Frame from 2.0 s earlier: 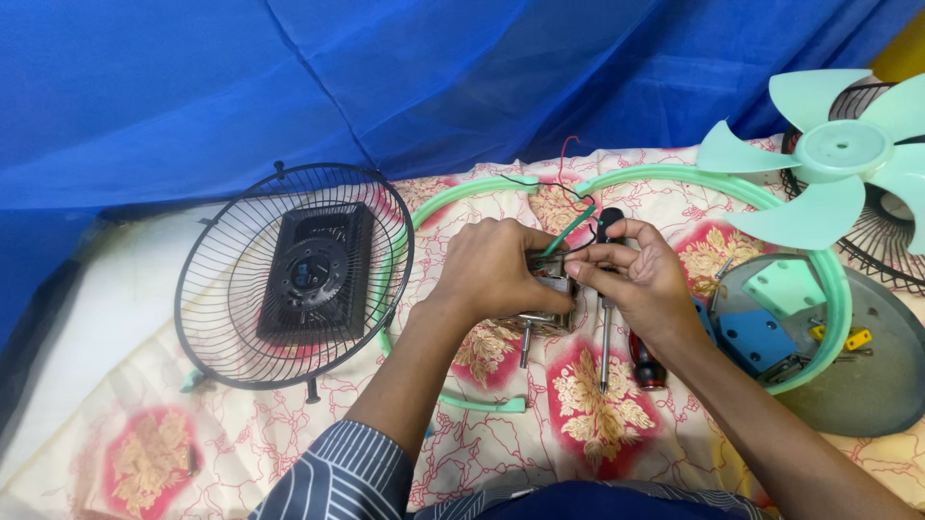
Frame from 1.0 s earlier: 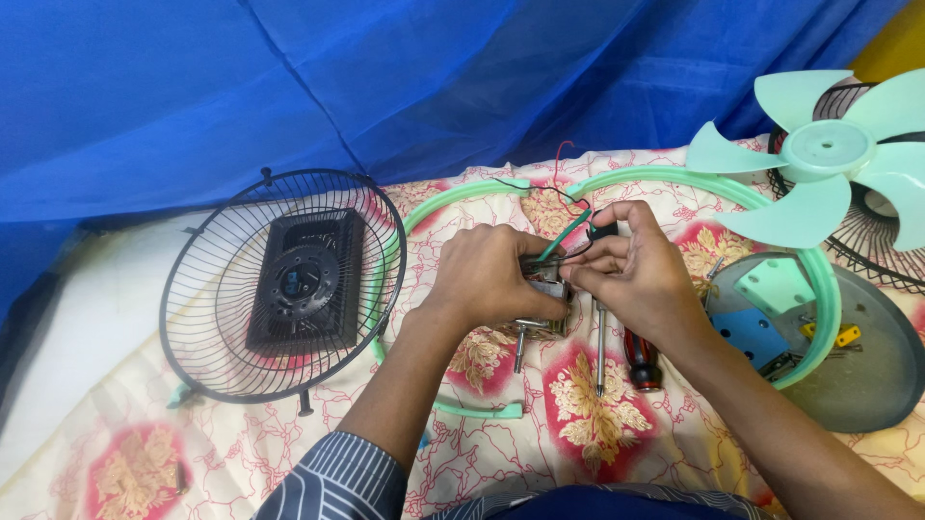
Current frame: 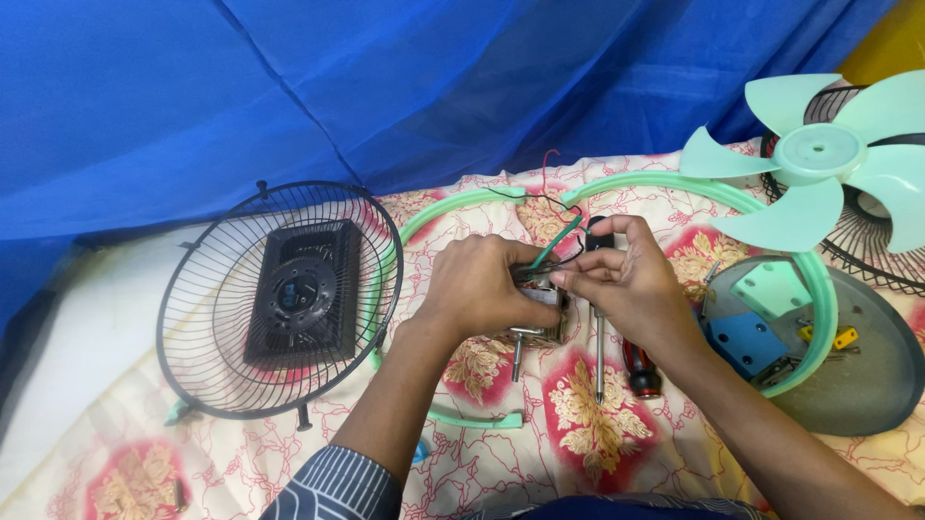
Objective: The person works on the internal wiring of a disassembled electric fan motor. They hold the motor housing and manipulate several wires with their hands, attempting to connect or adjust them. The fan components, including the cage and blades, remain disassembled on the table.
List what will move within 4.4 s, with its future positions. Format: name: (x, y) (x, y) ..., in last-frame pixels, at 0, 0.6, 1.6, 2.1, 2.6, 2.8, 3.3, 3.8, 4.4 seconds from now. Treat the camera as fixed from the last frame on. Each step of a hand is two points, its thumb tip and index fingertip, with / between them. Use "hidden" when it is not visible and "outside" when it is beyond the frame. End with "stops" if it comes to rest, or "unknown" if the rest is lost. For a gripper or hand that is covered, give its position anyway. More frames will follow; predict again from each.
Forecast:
left hand: (552, 320)/(542, 282) (552, 321)/(538, 280) (554, 319)/(545, 276) (554, 318)/(545, 274) (552, 316)/(538, 271) (551, 322)/(545, 269) (558, 318)/(541, 245) (550, 322)/(540, 249) (549, 328)/(546, 239)
right hand: (565, 277)/(593, 236) (564, 277)/(601, 244) (567, 276)/(598, 244) (566, 280)/(599, 239) (676, 252)/(719, 219) (741, 259)/(784, 230) (614, 317)/(621, 283) (783, 337)/(784, 322) (772, 342)/(786, 330)

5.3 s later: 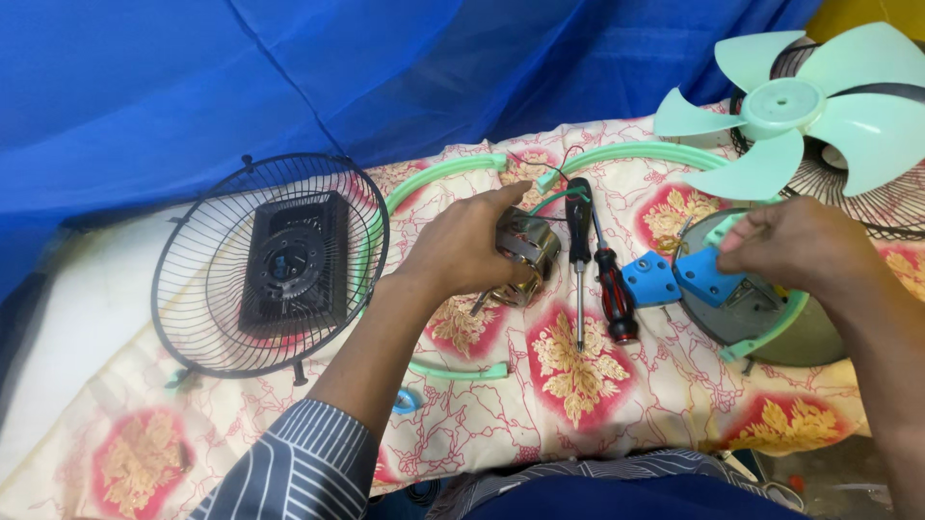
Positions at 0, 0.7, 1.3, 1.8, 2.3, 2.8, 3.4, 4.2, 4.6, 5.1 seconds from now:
left hand: (521, 279)/(523, 186) (525, 274)/(515, 233) (526, 274)/(514, 222) (532, 273)/(521, 217) (531, 276)/(519, 221) (530, 270)/(513, 207) stops
right hand: (716, 268)/(731, 256) (561, 241)/(556, 230) (559, 244)/(552, 238) (557, 242)/(557, 236) (597, 243)/(593, 235) (592, 277)/(600, 245) (599, 268)/(602, 262) (551, 241)/(540, 235) (549, 244)/(542, 234) (552, 249)/(547, 241)

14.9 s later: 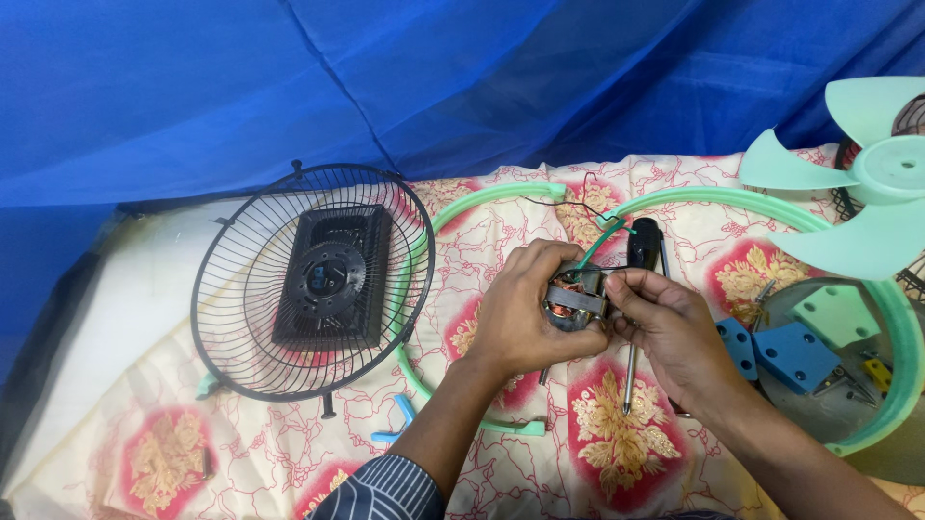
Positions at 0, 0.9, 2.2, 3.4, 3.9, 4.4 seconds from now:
left hand: (596, 333)/(578, 254) (594, 332)/(578, 254) (586, 320)/(569, 280) stops

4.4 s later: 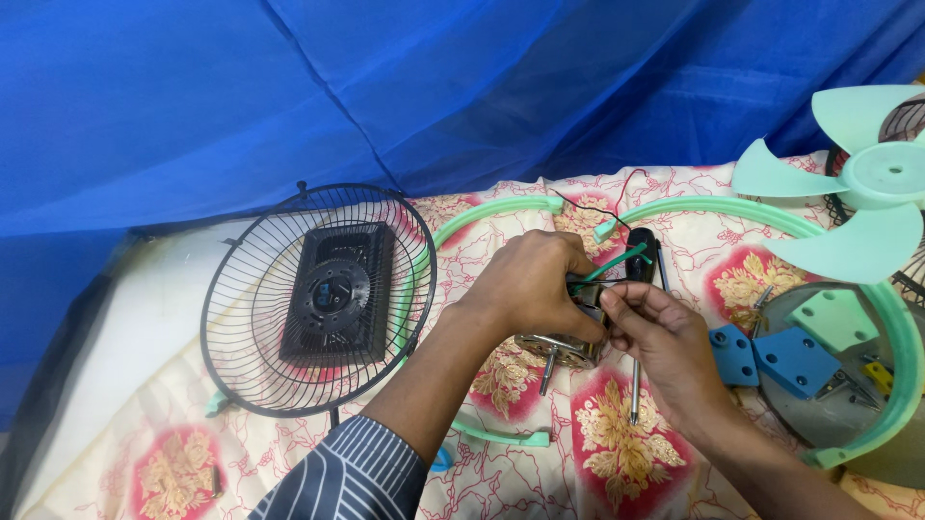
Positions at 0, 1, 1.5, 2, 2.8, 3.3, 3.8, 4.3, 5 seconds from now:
left hand: (591, 333)/(569, 292) (595, 334)/(574, 290) (596, 334)/(580, 294) (596, 335)/(584, 292) (598, 334)/(592, 291) (600, 337)/(588, 293) (603, 332)/(590, 286) (597, 334)/(587, 290) (599, 333)/(596, 280)
right hand: (613, 301)/(606, 297) (619, 301)/(603, 296) (618, 302)/(603, 299) (617, 300)/(606, 296) (616, 303)/(607, 299) (618, 299)/(609, 294) (616, 295)/(608, 295) (610, 297)/(613, 289) (611, 295)/(623, 272)

